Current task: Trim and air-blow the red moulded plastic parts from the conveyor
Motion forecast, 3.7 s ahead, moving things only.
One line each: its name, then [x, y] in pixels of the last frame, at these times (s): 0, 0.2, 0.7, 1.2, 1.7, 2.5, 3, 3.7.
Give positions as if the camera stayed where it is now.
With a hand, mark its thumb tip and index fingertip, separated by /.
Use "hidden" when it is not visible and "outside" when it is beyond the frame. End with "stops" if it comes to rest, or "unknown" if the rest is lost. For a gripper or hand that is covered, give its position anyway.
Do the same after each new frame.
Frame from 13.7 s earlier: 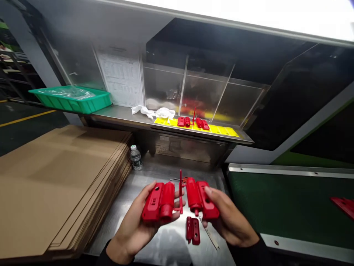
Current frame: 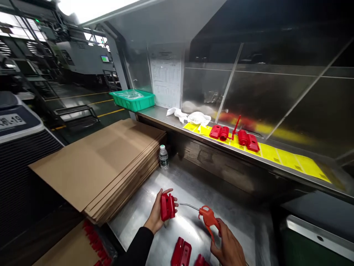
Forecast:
red moulded plastic part: [167, 206] [165, 202] [163, 188] [164, 184] [167, 188] [170, 186] [170, 189] [168, 185]
orange air blow gun: [209, 219] [215, 219] [199, 228] [202, 240] [224, 246] [229, 240] [224, 240] [222, 238]
left hand: [165, 191]/[172, 190] [164, 185]/[172, 185] [160, 174]/[166, 173] [153, 174]/[166, 172] [171, 173]/[179, 174] [170, 170]/[179, 173] [173, 172]/[177, 175] [161, 175]/[172, 172]
right hand: [216, 237]/[217, 219] [219, 240]/[220, 219] [216, 238]/[216, 213] [216, 238]/[218, 214] [219, 234]/[226, 213] [221, 236]/[225, 214] [218, 237]/[222, 212] [220, 245]/[220, 219]

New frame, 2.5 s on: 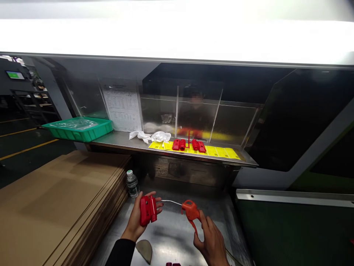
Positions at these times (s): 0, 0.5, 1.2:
orange air blow gun: [191, 211] [188, 212] [195, 224]
left hand: [145, 193]/[154, 193] [148, 195]/[153, 196] [135, 203]/[147, 195]
right hand: [202, 233]/[200, 211] [200, 236]/[197, 211] [205, 245]/[199, 220]

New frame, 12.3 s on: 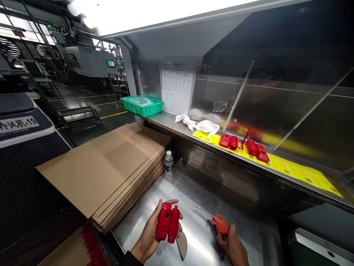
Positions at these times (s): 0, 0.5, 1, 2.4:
red moulded plastic part with peg: [168, 222] [170, 216] [161, 206] [155, 199]
orange air blow gun: [221, 225] [221, 230] [215, 223] [202, 227]
left hand: [163, 200]/[178, 200] [169, 197]/[179, 195] [156, 190]/[164, 183] [151, 184]/[155, 177]
right hand: [222, 235]/[225, 231] [227, 253]/[225, 227] [224, 246]/[223, 220] [211, 250]/[214, 218]

